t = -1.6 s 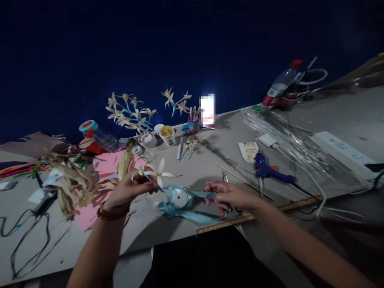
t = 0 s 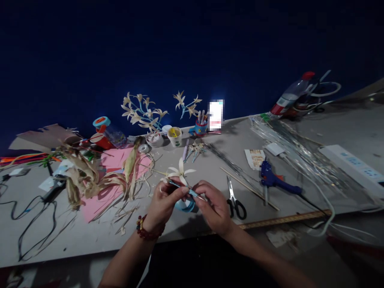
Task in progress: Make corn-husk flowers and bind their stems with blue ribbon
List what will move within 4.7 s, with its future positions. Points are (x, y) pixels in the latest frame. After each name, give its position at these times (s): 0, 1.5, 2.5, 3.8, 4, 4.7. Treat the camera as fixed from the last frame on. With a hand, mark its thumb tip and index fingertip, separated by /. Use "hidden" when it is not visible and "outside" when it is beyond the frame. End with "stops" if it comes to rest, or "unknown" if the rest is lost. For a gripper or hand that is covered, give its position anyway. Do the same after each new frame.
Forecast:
corn-husk flower sprig: (180, 174) (182, 177) (185, 173) (175, 177) (169, 179) (172, 175)
left hand: (187, 188)/(183, 186) (188, 185)/(189, 188) (193, 188)/(192, 185) (185, 181)/(184, 179) (181, 179)/(181, 178) unknown
right hand: (197, 197)/(193, 201) (195, 190)/(196, 196) (198, 187)/(199, 193) (194, 199)/(195, 202) (195, 201)/(198, 201) (212, 201)/(210, 205)

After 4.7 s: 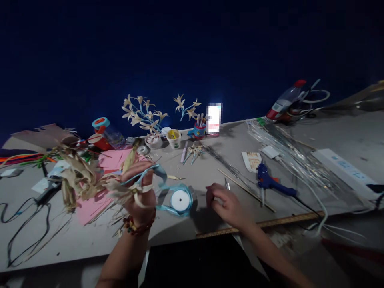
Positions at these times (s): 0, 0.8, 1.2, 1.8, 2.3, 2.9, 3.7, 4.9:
corn-husk flower sprig: (172, 176) (175, 172) (176, 171) (186, 180) (175, 186) (170, 191) (168, 181) (159, 178)
light blue ribbon with spool: (186, 199) (185, 198) (186, 199) (186, 205) (190, 203) (190, 204) (189, 198) (183, 207)
right hand: (211, 203)/(209, 206) (196, 192)/(193, 185) (201, 194)/(192, 191) (213, 187)/(212, 187) (197, 186)/(200, 188) (192, 195)/(200, 194) (199, 201)/(186, 202) (213, 225)/(200, 218)

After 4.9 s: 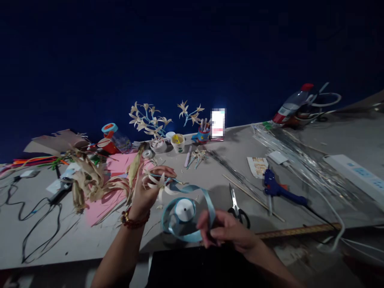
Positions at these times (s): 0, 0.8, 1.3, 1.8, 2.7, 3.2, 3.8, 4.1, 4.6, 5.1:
corn-husk flower sprig: (162, 182) (175, 179) (178, 173) (180, 176) (178, 180) (180, 182) (184, 184) (185, 183) (189, 183) (194, 182)
light blue ribbon with spool: (185, 211) (188, 210) (186, 209) (186, 209) (188, 210) (191, 210) (192, 210) (191, 206) (190, 213) (190, 213)
left hand: (171, 180)/(172, 178) (188, 182)/(187, 180) (190, 182)/(187, 181) (191, 186)/(188, 183) (192, 189)/(191, 186) (194, 188)/(192, 186) (195, 188)/(194, 185) (194, 187)/(193, 183) (198, 188)/(197, 183) (197, 188)/(196, 186)
right hand: (215, 231)/(202, 224) (196, 192)/(198, 185) (198, 204)/(196, 198) (199, 190)/(202, 190) (197, 197)/(197, 197) (193, 198)/(198, 202) (198, 198)/(203, 201) (200, 201)/(200, 208) (206, 190)/(205, 189) (206, 188)/(204, 187)

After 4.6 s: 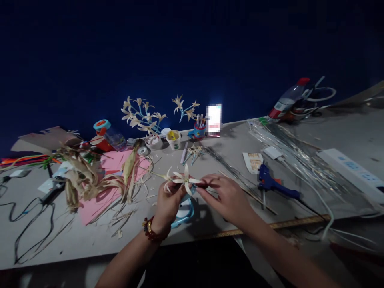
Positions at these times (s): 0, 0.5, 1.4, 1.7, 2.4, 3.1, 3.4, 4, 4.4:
corn-husk flower sprig: (184, 180) (188, 178) (184, 171) (184, 175) (190, 191) (189, 188) (188, 186) (174, 176) (162, 171)
left hand: (192, 185)/(192, 180) (192, 184)/(191, 183) (193, 181)/(191, 179) (192, 184)/(191, 181) (193, 194)/(196, 191) (192, 190)/(193, 188) (190, 187)/(191, 186) (175, 178)/(176, 179) (168, 183)/(169, 179)
right hand: (200, 187)/(199, 185) (200, 184)/(199, 184) (196, 189)/(189, 187) (200, 194)/(197, 201) (204, 194)/(209, 195) (214, 180)/(214, 184) (214, 191)/(215, 190) (249, 208)/(251, 211) (232, 189)/(235, 191)

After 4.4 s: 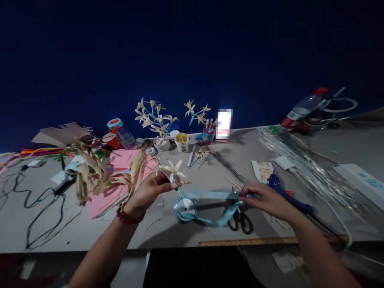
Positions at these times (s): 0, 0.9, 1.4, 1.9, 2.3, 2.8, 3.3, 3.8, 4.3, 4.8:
corn-husk flower sprig: (172, 173) (187, 178) (193, 180) (191, 181) (186, 179) (186, 181) (187, 192) (193, 186) (200, 185) (198, 180)
light blue ribbon with spool: (187, 209) (185, 210) (187, 209) (188, 210) (188, 210) (189, 210) (191, 213) (194, 214) (190, 213) (189, 214)
left hand: (178, 185)/(178, 182) (194, 194)/(195, 191) (198, 194)/(196, 190) (202, 196)/(201, 193) (200, 196)/(200, 194) (200, 197)/(200, 196) (202, 202)/(202, 201) (206, 198)/(204, 196) (206, 194)/(204, 191) (206, 198)/(201, 191)
right hand: (240, 197)/(243, 200) (202, 202)/(206, 202) (203, 202)/(204, 201) (206, 197)/(207, 196) (205, 198)/(207, 198) (204, 199)/(207, 199) (207, 206)/(208, 206) (202, 210)/(202, 203) (213, 200)/(211, 200) (209, 199)/(210, 203)

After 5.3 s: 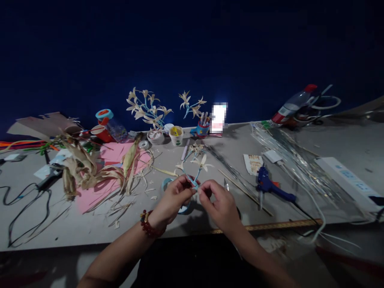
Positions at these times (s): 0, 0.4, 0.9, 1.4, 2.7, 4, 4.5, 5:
left hand: (199, 189)/(197, 184) (198, 189)/(193, 189) (194, 189)/(189, 188) (192, 190)/(189, 185) (191, 191)/(187, 190) (193, 187)/(191, 190) (194, 191)/(191, 190) (194, 188)/(191, 187)
right hand: (201, 190)/(201, 195) (200, 191)/(201, 195) (198, 192)/(198, 196) (197, 193)/(197, 197) (198, 193)/(198, 196) (199, 188)/(197, 187) stops

